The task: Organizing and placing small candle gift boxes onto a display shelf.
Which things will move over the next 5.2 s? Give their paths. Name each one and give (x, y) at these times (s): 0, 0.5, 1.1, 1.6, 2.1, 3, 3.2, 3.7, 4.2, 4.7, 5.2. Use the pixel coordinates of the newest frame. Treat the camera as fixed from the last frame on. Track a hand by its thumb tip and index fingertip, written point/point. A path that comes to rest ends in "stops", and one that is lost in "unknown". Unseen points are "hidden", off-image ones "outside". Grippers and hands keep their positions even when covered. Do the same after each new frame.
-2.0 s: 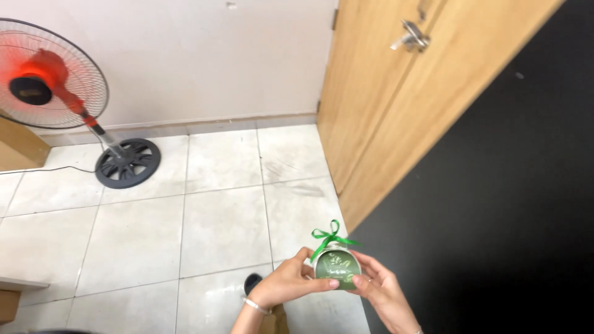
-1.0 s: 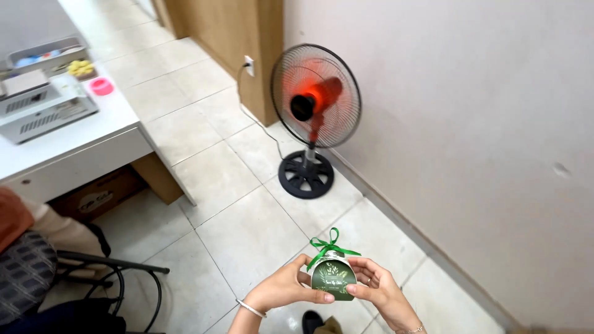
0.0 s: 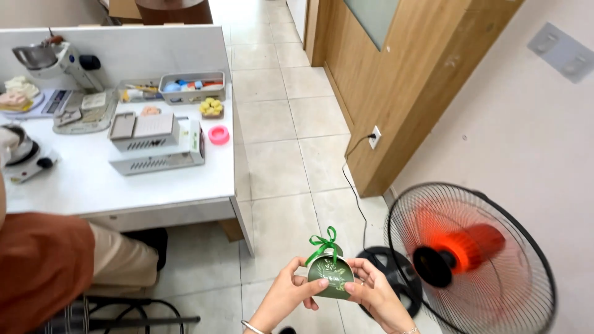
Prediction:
green and white gift box with ribbon: (329, 275) (319, 150) (314, 74) (311, 9) outside outside outside outside outside outside outside
left hand: (325, 281)/(315, 267) (313, 151)/(309, 153) (305, 81)/(304, 86) (303, 9)/(303, 15) outside outside outside outside outside outside outside
right hand: (347, 286)/(343, 267) (333, 151)/(330, 152) (324, 67)/(322, 72) (320, 7)/(319, 14) outside outside outside outside outside outside outside

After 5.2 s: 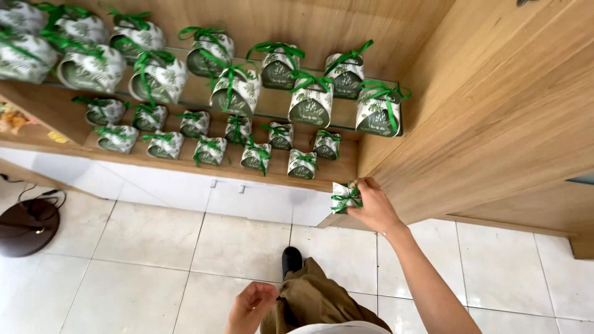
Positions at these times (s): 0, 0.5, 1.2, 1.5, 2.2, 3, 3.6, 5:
green and white gift box with ribbon: (346, 199) (332, 208) (346, 207) (350, 202) (394, 237) hidden hidden hidden
left hand: (272, 294)/(273, 291) (297, 276)/(296, 274) (288, 266)/(288, 263) (279, 277)/(279, 275) (310, 316)/(309, 312) outside outside outside
right hand: (352, 210)/(354, 190) (337, 214)/(340, 193) (354, 218)/(347, 195) (362, 214)/(353, 190) outside/(381, 322) outside outside outside

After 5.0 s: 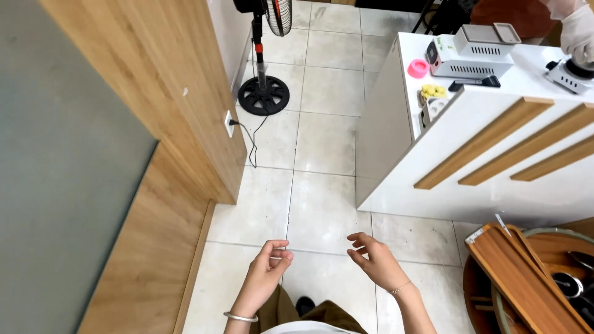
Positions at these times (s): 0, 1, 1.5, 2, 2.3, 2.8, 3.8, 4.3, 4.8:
left hand: (290, 256)/(288, 246) (327, 59)/(327, 62) (350, 11)/(348, 16) outside outside outside outside outside outside
right hand: (348, 251)/(348, 242) (368, 75)/(368, 76) (382, 21)/(381, 23) outside outside outside outside outside outside

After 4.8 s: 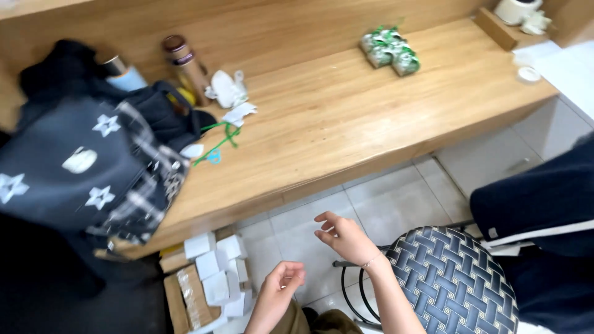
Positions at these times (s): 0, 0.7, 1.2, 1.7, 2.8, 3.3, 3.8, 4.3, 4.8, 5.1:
green and white gift box with ribbon: (406, 62) (406, 62) (406, 62) (392, 63) (341, 135) (279, 195) (251, 271) (231, 327) outside outside
left hand: (302, 274)/(302, 269) (319, 105)/(320, 107) (337, 84)/(337, 87) (343, 80)/(342, 82) (349, 80)/(331, 82) (268, 155)/(246, 158) (205, 299)/(186, 312) outside outside outside
right hand: (317, 232)/(317, 221) (374, 102)/(375, 102) (420, 37)/(422, 37) (421, 12)/(417, 9) (368, 63)/(366, 63) (266, 138)/(262, 139) (192, 278)/(190, 287) outside outside outside

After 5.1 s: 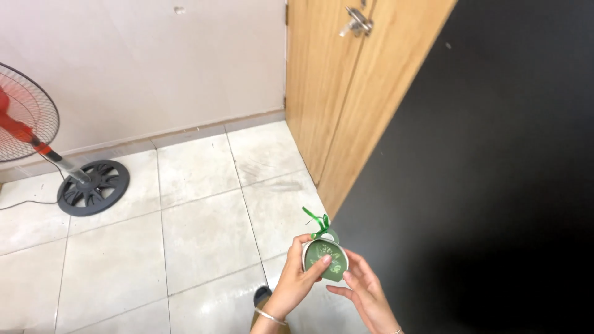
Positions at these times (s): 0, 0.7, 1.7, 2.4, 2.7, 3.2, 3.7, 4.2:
green and white gift box with ribbon: (325, 259) (196, 134) outside outside outside outside outside outside
left hand: (327, 257)/(316, 238) (210, 146)/(199, 140) (51, 135)/(15, 130) outside outside outside outside outside
right hand: (346, 272)/(340, 251) (219, 168)/(216, 138) (69, 138)/(34, 125) outside outside outside outside outside

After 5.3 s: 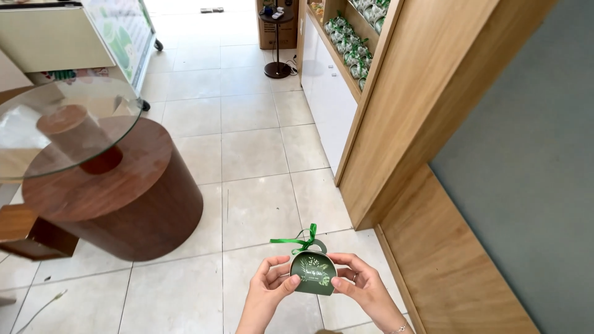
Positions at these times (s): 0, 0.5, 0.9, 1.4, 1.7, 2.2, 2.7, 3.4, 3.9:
green and white gift box with ribbon: (313, 272) (300, 169) (294, 104) (299, 44) (298, 29) (303, 8) outside outside outside
left hand: (297, 276)/(288, 260) (289, 176)/(286, 174) (283, 110)/(284, 113) (290, 45)/(291, 50) (290, 32)/(292, 36) (296, 18)/(298, 19) outside outside outside
right hand: (332, 279)/(326, 258) (317, 164)/(310, 156) (306, 92)/(302, 91) (305, 36)/(306, 36) (303, 21)/(305, 20) outside outside outside outside

